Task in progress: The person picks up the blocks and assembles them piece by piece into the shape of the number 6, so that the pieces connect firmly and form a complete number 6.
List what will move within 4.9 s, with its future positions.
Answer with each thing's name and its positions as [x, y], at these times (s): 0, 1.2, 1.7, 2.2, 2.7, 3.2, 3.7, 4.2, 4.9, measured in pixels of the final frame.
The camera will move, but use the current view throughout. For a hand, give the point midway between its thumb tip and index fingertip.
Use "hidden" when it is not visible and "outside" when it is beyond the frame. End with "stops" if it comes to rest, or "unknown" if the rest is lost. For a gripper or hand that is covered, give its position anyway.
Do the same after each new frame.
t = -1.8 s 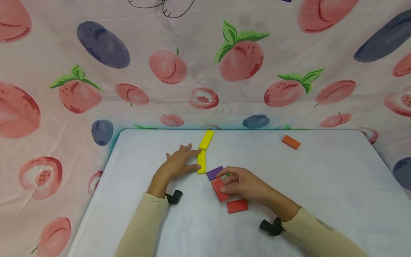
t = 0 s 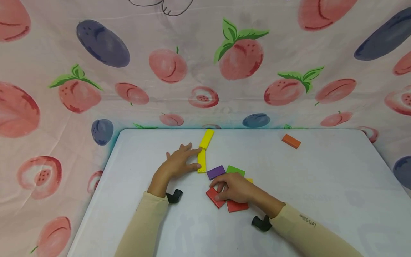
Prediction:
right hand: [213, 193] [214, 194] [214, 194] [215, 195] [215, 196] [215, 196] [215, 194] [226, 177] [262, 149]

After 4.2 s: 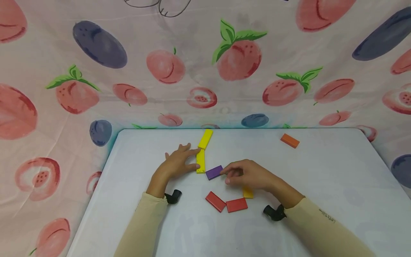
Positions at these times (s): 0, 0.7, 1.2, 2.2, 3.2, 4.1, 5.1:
orange rectangular block: [290, 141] [290, 141] [289, 141] [289, 141] [288, 145] [264, 155] [233, 168]
right hand: [224, 178] [260, 149] [275, 143] [291, 140] [289, 147] [263, 148] [235, 164]

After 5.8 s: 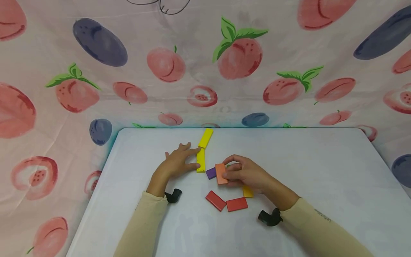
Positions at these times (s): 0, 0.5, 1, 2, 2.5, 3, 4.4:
orange rectangular block: [221, 173] [215, 178] [209, 180] [203, 182] stops
right hand: [223, 169] [216, 174] [211, 177] [206, 179] stops

